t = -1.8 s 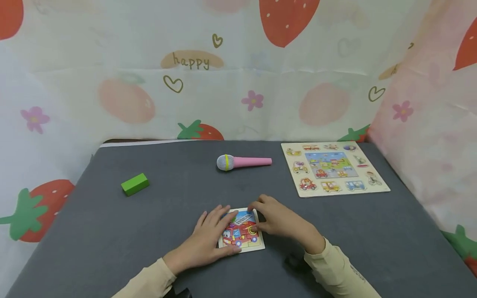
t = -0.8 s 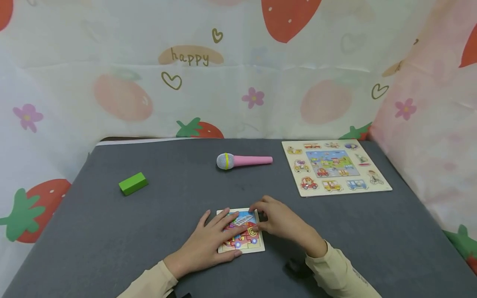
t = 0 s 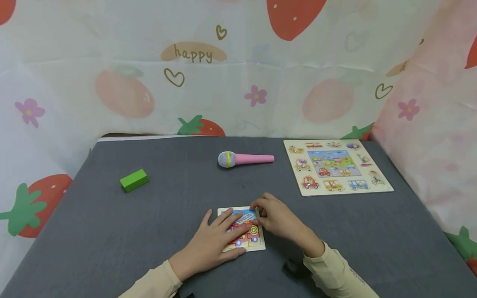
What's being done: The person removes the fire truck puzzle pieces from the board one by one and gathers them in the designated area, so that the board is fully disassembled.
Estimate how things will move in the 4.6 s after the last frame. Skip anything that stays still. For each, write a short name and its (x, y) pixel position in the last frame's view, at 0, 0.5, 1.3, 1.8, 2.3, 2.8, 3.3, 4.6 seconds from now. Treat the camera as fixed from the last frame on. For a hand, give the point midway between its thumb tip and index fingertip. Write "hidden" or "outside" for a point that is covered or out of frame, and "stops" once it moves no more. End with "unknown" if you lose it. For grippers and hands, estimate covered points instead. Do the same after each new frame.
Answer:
blue sky and ladder corner puzzle piece: (250, 215) (251, 214) (279, 209) (309, 212) stops
right hand: (248, 212) (248, 206) (275, 198) (302, 202) (302, 203) (290, 205) (252, 221) (250, 224)

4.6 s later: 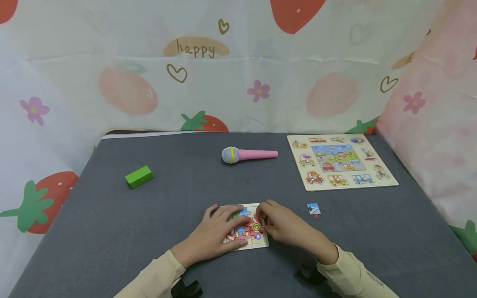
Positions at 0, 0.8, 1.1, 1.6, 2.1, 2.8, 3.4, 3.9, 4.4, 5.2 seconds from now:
red puzzle piece with yellow hose reel: (255, 226) (254, 225) (254, 225) (255, 225) (287, 223) (321, 228) stops
left hand: (247, 225) (249, 237) (249, 237) unknown
right hand: (254, 219) (255, 214) (255, 214) (255, 213) (285, 211) (314, 216) (313, 218) (297, 216) (260, 228) (256, 230)

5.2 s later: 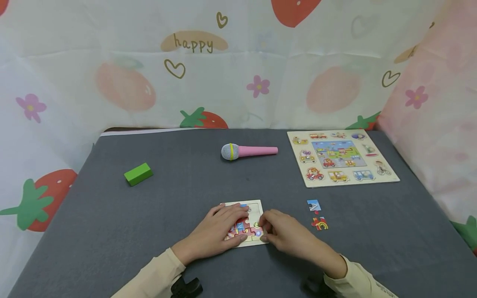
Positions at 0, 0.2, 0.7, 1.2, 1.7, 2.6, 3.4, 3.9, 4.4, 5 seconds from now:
corner puzzle piece with rear wheel: (257, 234) (257, 234) (258, 232) (304, 236) (328, 243) (327, 244) hidden hidden hidden (327, 242)
right hand: (256, 227) (256, 227) (259, 223) (300, 226) (321, 233) (318, 236) (265, 213) (245, 206) stops

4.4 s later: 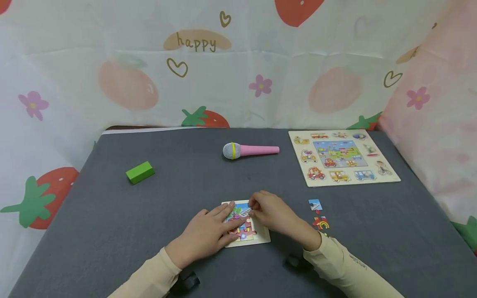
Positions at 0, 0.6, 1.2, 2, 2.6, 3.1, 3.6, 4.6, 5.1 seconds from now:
blue sky and green tree puzzle piece: (243, 209) (242, 208) (242, 207) (252, 205) (294, 204) stops
left hand: (240, 222) (239, 222) (239, 222) (239, 223) (239, 223) (239, 222) (239, 223) (237, 219) (231, 214)
right hand: (247, 207) (246, 205) (246, 201) (254, 197) (292, 196) (293, 199) (292, 203) (281, 193) (245, 212)

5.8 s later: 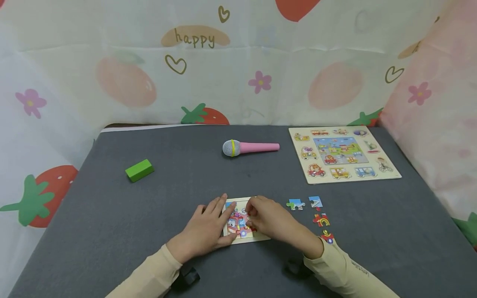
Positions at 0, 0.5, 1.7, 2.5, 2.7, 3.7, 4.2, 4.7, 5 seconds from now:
red truck body puzzle piece: (243, 221) (244, 220) (274, 210) (301, 220) stops
right hand: (244, 213) (245, 212) (271, 201) (295, 210) (294, 210) (284, 203) (252, 220) (246, 225) (246, 225)

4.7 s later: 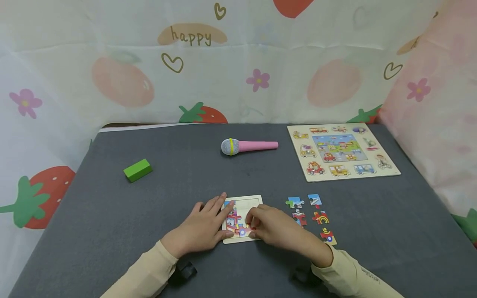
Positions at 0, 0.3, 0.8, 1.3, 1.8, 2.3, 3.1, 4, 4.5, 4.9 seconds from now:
edge puzzle piece with front wheel: (244, 231) (244, 231) (244, 230) (263, 227) (306, 241) (307, 241) (307, 241) hidden hidden hidden
right hand: (245, 224) (245, 223) (246, 220) (264, 218) (302, 230) (302, 230) (276, 210) (232, 206) (232, 204) (230, 202)

